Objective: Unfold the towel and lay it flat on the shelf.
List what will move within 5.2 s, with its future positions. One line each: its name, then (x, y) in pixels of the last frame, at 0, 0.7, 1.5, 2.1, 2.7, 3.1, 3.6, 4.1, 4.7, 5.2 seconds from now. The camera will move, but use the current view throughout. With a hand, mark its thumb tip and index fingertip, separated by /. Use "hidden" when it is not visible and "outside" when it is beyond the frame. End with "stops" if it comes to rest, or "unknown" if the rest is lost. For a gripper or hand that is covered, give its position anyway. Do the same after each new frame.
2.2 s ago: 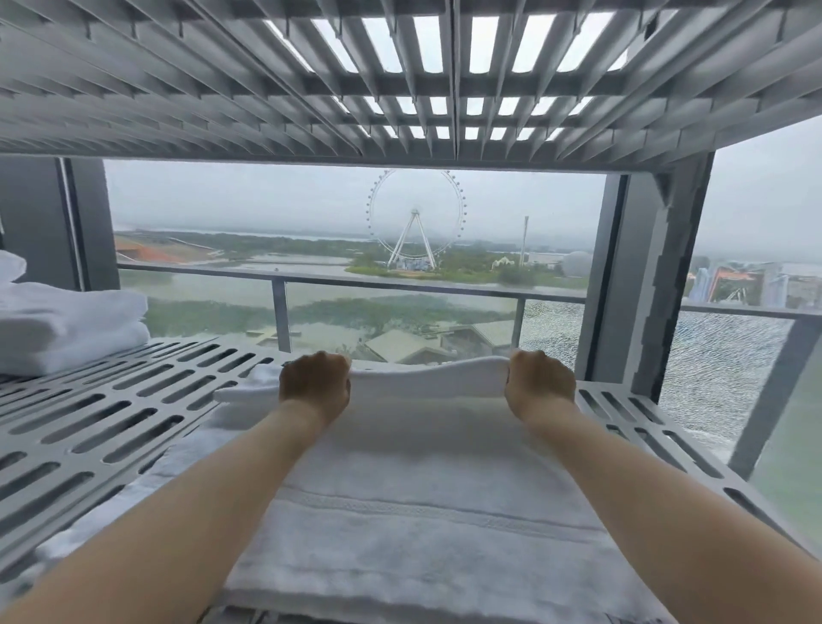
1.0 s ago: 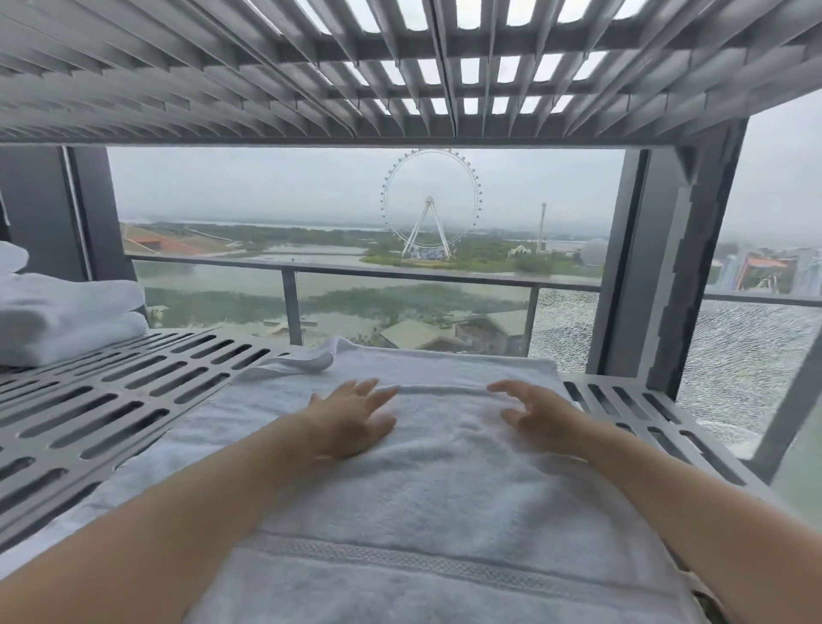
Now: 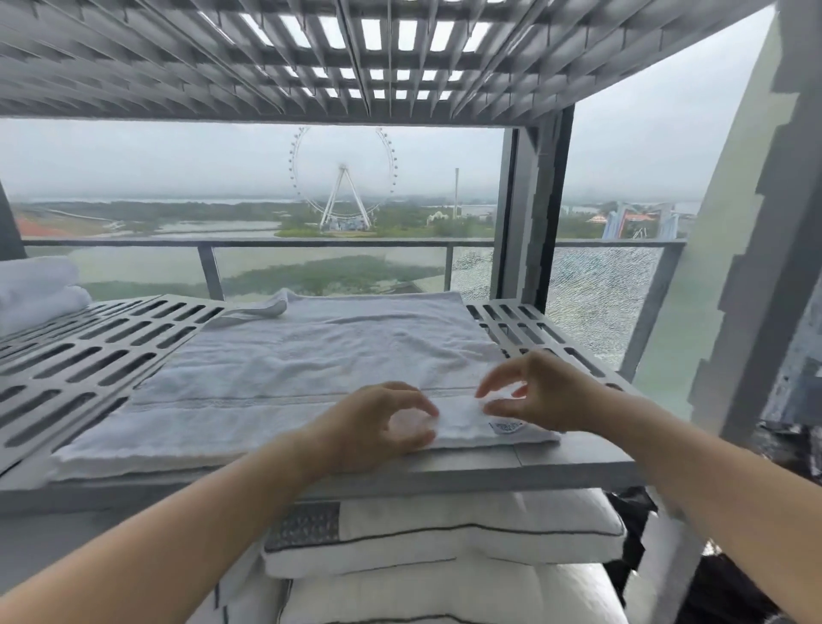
white towel: (334, 360) (334, 360) (345, 368) (346, 372) (339, 378) (331, 369) (345, 352) (337, 347) (348, 358) (355, 369)
left hand: (437, 434)/(440, 416) (436, 407)/(425, 419) (445, 368)/(424, 335) (428, 361)/(406, 335) (330, 339)/(311, 325) (284, 337)/(273, 322) (238, 316)/(239, 297) (250, 320)/(254, 309) (338, 322)/(340, 310) (340, 337)/(341, 321)
right hand: (479, 412)/(472, 397) (474, 381)/(477, 384) (449, 334)/(462, 328) (420, 335)/(429, 322) (336, 333)/(339, 328) (291, 326)/(297, 327) (294, 305)/(284, 302) (267, 313)/(267, 310) (373, 320)/(375, 311) (381, 326)/(390, 314)

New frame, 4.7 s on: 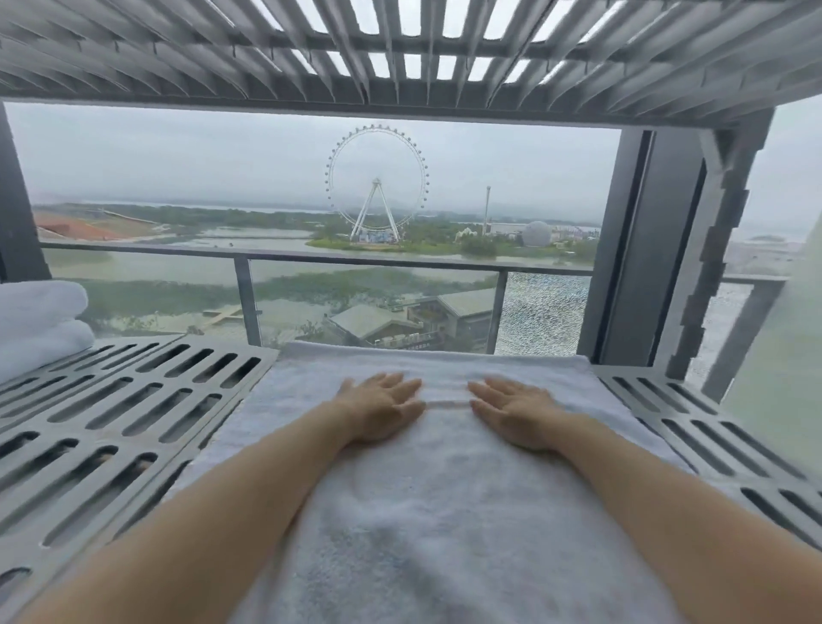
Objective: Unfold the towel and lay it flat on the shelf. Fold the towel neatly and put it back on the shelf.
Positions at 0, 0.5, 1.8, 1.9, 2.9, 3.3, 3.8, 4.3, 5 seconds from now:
white towel: (437, 457) (453, 481) (446, 532) (454, 511) outside outside outside outside outside
left hand: (424, 400)/(420, 376) (435, 433)/(428, 399) (375, 582)/(373, 496) (374, 552)/(372, 483) outside outside outside outside outside
right hand: (472, 400)/(468, 381) (491, 416)/(493, 389) (404, 580)/(416, 497) (405, 551)/(417, 481) outside outside outside outside outside

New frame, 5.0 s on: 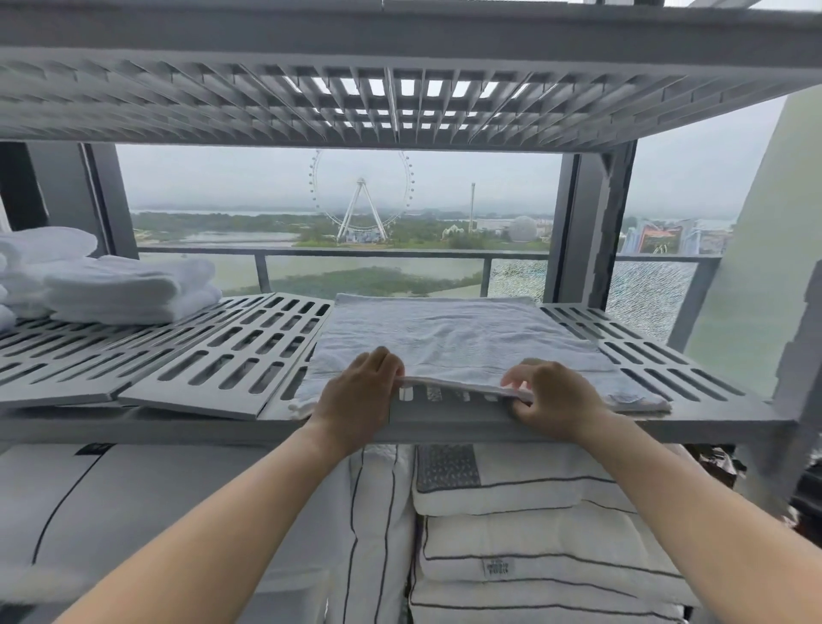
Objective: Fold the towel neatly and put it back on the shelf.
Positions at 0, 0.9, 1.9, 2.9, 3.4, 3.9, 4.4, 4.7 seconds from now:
white towel: (456, 347) (451, 335) (457, 339) (456, 337) (455, 328) (454, 328) (459, 332) (462, 333)
left hand: (399, 375)/(398, 372) (384, 317)/(383, 324) (398, 330)/(377, 340) (390, 325)/(374, 333) (447, 355)/(447, 336) (400, 357)/(432, 334) (467, 368)/(487, 335) (497, 362)/(515, 333)
right hand: (512, 398)/(506, 387) (540, 319)/(536, 328) (517, 325)/(542, 334) (513, 323)/(534, 332) (484, 358)/(469, 339) (526, 358)/(500, 343) (544, 360)/(524, 356) (561, 364)/(533, 340)

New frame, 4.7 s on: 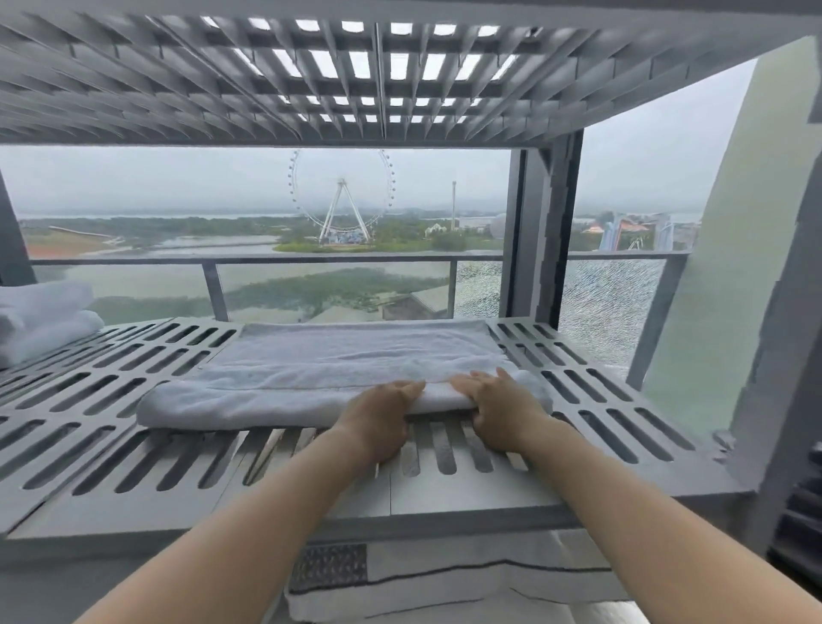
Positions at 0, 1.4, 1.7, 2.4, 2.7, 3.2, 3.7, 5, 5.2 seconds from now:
white towel: (357, 374) (360, 378) (348, 380) (343, 383) (361, 386) (362, 388) (359, 383) (376, 380) (368, 387)
left hand: (398, 411)/(425, 371) (267, 418)/(309, 392) (198, 417)/(257, 397) (292, 387)/(309, 387) (329, 363)/(329, 364) (324, 358)/(303, 373) (360, 389)/(370, 360) (334, 335)/(321, 329) (300, 327)/(303, 327)
right hand: (478, 409)/(448, 377) (345, 421)/(326, 402) (355, 415)/(325, 402) (351, 371)/(358, 370) (397, 356)/(392, 365) (412, 349)/(444, 361) (385, 385)/(377, 364) (405, 322)/(425, 319) (409, 335)/(431, 318)

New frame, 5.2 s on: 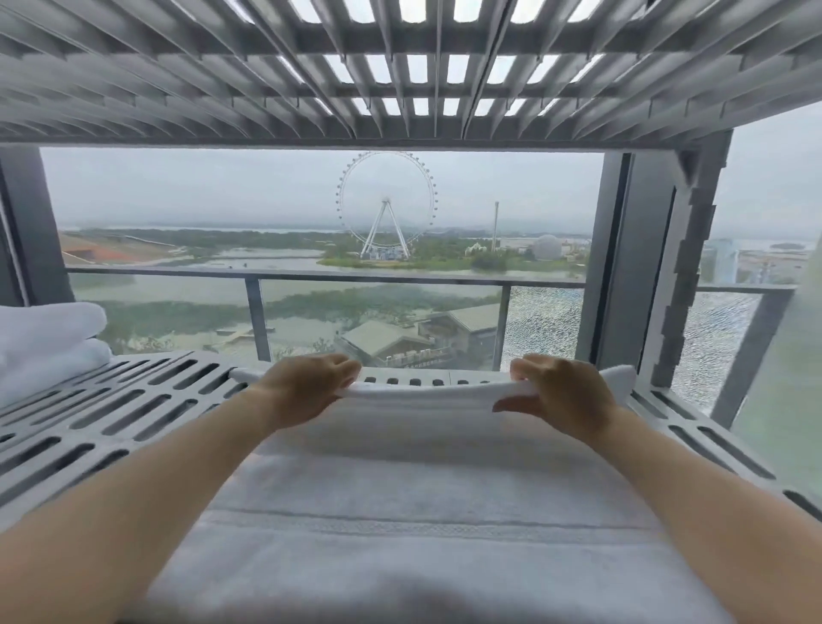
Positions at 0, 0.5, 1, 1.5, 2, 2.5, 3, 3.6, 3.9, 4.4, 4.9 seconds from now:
white towel: (430, 482) (434, 552) (419, 593) (426, 518) (436, 531) (424, 523) (406, 519) (447, 541) (442, 535) (426, 523) (430, 517)
left hand: (339, 383)/(343, 383) (236, 532)/(263, 518) outside/(244, 606) (234, 532)/(282, 512) (152, 518)/(227, 501) (299, 591)/(333, 518) (561, 535)/(556, 510) (616, 579)/(621, 570) (624, 611)/(617, 597) (572, 527)/(534, 466) (495, 489)/(472, 445)
right hand: (494, 410)/(524, 385) (638, 542)/(587, 513) outside/(590, 601) (581, 547)/(549, 521) (352, 546)/(336, 503) (379, 564)/(378, 529) (680, 547)/(625, 510) (683, 529)/(627, 489) (592, 508)/(559, 473) (586, 499)/(560, 456) (531, 487)/(518, 444)

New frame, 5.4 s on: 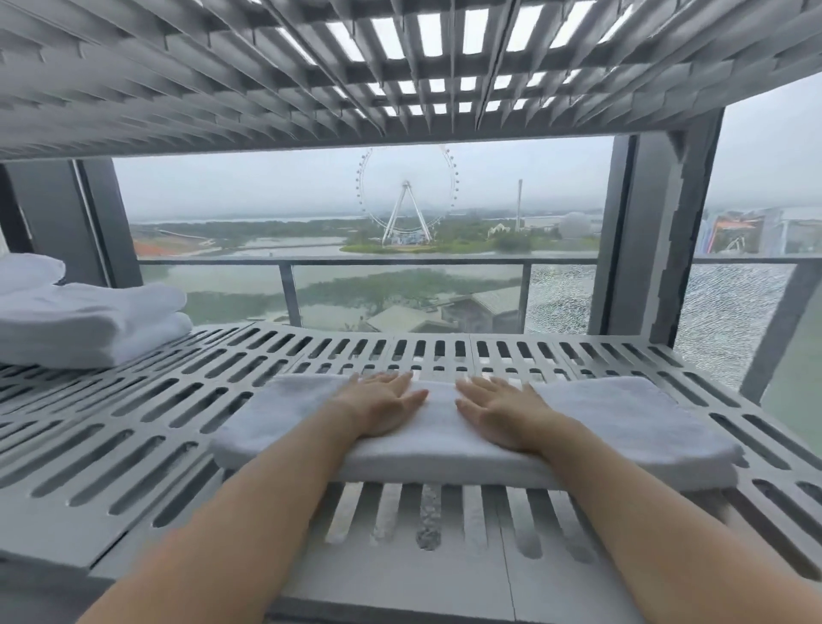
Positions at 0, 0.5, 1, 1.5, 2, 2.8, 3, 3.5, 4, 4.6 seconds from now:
white towel: (469, 428) (481, 429) (466, 430) (466, 435) (473, 438) (426, 437) (432, 435) (473, 430) (523, 414) (545, 419)
left hand: (424, 391)/(411, 369) (355, 385)/(356, 361) (358, 404)/(371, 378) (346, 484)/(363, 417) (266, 455)/(345, 424) (238, 423)/(250, 398) (246, 385)/(233, 403) (306, 346)/(265, 313) (601, 422)/(584, 357) (474, 424)/(467, 373)
right hand: (457, 399)/(455, 378) (430, 390)/(433, 373) (371, 402)/(380, 385) (411, 469)/(416, 412) (372, 477)/(378, 415) (267, 431)/(281, 422) (277, 410)/(291, 415) (463, 427)/(460, 412) (588, 427)/(606, 342) (583, 434)/(572, 384)

